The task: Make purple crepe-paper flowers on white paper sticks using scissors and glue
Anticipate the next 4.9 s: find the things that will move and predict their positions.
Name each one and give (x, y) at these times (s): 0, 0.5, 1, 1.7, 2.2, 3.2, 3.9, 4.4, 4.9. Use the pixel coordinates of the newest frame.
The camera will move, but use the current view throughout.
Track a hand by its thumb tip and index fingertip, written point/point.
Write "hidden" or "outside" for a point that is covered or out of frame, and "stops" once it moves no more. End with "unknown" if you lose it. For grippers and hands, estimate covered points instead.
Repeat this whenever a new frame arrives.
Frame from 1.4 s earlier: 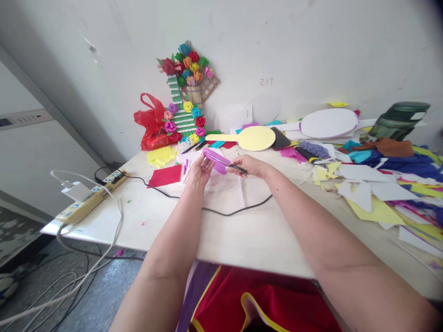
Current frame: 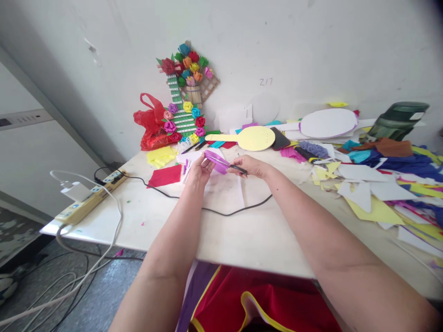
left hand: (204, 154)/(204, 154) (204, 154)/(204, 154) (203, 154)/(203, 154) (210, 158)/(210, 158) (212, 158)/(212, 159) stops

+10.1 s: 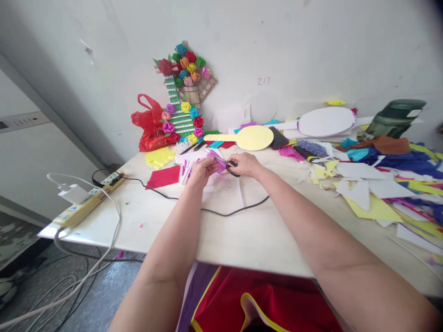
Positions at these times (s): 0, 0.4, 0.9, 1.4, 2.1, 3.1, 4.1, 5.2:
black-handled scissors: (226, 163) (226, 163) (226, 163) (226, 163) (226, 163) (226, 163) (229, 160) (267, 159)
right hand: (223, 171)/(227, 165) (223, 171)/(227, 165) (224, 173)/(228, 166) (224, 171)/(228, 165) (224, 170)/(228, 166) (225, 170)/(227, 165) (225, 166)/(226, 164) (269, 164)/(271, 165)

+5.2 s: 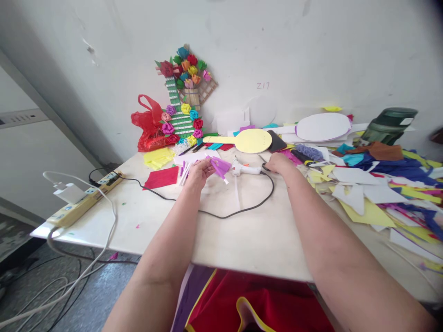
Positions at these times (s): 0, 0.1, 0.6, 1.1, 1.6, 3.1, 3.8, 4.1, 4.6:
black-handled scissors: (265, 162) (264, 160) (255, 149) (236, 159) (234, 160) (233, 166) stops
narrow purple paper strip on a stick: hidden hidden (210, 174) (207, 170) (205, 167) (192, 170) stops
left hand: (210, 159)/(211, 159) (210, 159)/(211, 159) (216, 159)/(213, 161) (211, 154)/(217, 158) (203, 152)/(210, 158) (222, 162)/(223, 166) stops

